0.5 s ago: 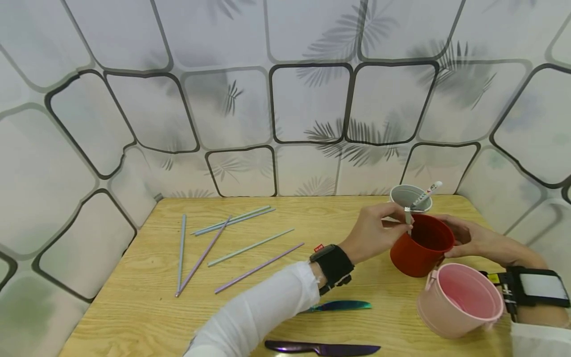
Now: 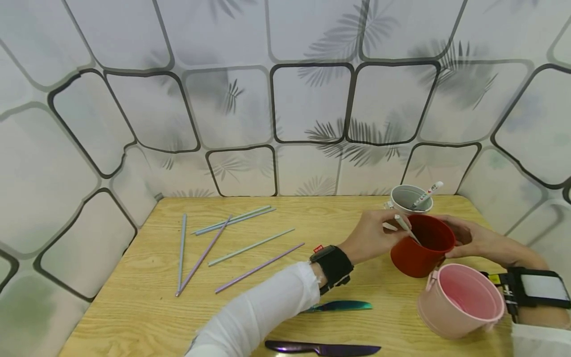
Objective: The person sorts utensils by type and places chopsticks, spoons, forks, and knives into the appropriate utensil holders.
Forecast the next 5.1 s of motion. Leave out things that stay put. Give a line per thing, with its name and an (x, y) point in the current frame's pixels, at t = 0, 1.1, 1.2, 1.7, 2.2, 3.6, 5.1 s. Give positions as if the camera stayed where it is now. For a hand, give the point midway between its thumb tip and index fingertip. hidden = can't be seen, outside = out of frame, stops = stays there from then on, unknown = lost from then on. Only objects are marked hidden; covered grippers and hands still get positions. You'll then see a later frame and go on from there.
left hand: (408, 232) (385, 223) (377, 219) (328, 194) (242, 177) (183, 233) (179, 225)

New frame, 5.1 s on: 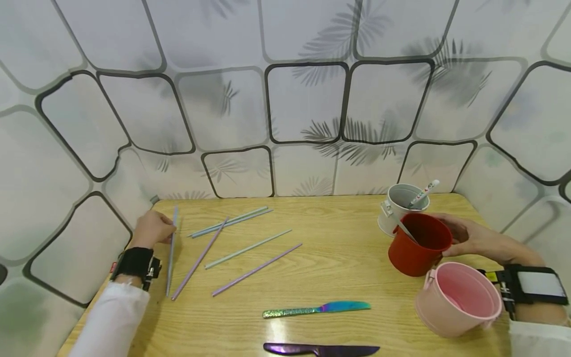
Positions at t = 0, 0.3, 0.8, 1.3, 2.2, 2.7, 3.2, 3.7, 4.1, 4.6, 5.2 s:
light blue chopstick: (172, 250) (171, 238) (181, 208) (220, 195) (323, 200) (370, 210) (400, 209) (401, 212) (404, 222) (409, 227) (406, 230)
left hand: (174, 228) (173, 215) (181, 189) (222, 181) (322, 209) (371, 216) (400, 216) (402, 214) (403, 219) (408, 229) (404, 233)

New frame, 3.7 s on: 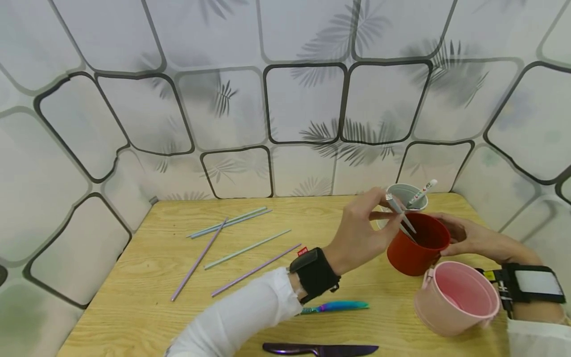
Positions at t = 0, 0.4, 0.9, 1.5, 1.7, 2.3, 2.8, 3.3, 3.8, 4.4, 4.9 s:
light blue chopstick: (400, 212) (402, 222) (408, 227) (404, 230) stops
left hand: (400, 214) (401, 220) (406, 229) (403, 233) (402, 232) (399, 231) (382, 226) (340, 210) (296, 202) (239, 201) (206, 212)

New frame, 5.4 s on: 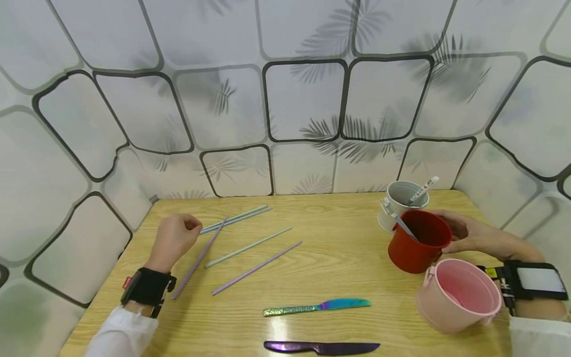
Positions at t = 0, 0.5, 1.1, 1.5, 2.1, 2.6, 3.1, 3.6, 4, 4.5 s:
lavender chopstick: (201, 258) (201, 258) (201, 258) (201, 257) (204, 255) (213, 235) (222, 227) (249, 213) (267, 205) (300, 197)
left hand: (201, 227) (206, 242) (209, 246) (209, 248) (210, 247) (215, 234) (224, 225) (250, 217) (268, 211) (302, 200)

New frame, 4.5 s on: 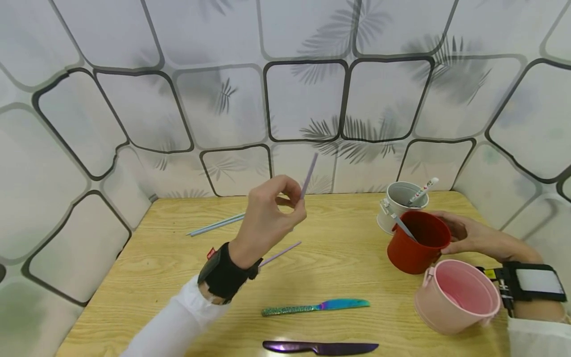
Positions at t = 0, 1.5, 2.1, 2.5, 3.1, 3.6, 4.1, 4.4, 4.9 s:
lavender chopstick: (302, 197) (384, 199) (388, 208) (388, 208) (393, 215) (397, 216) stops
left hand: (303, 200) (385, 205) (391, 211) (388, 211) (393, 217) (399, 219) (401, 224) (399, 226) (386, 221)

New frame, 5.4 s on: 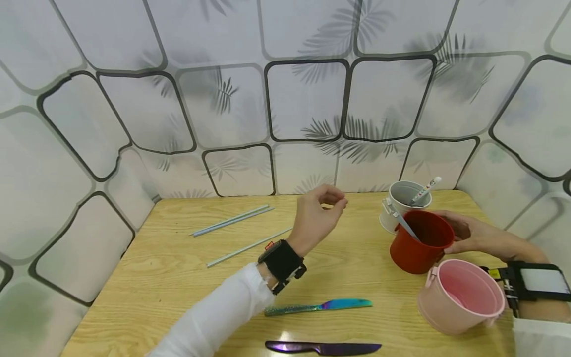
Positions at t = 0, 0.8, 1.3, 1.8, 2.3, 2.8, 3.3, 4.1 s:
left hand: (346, 199) (260, 189) (232, 188) (220, 188) (227, 200) (234, 214) stops

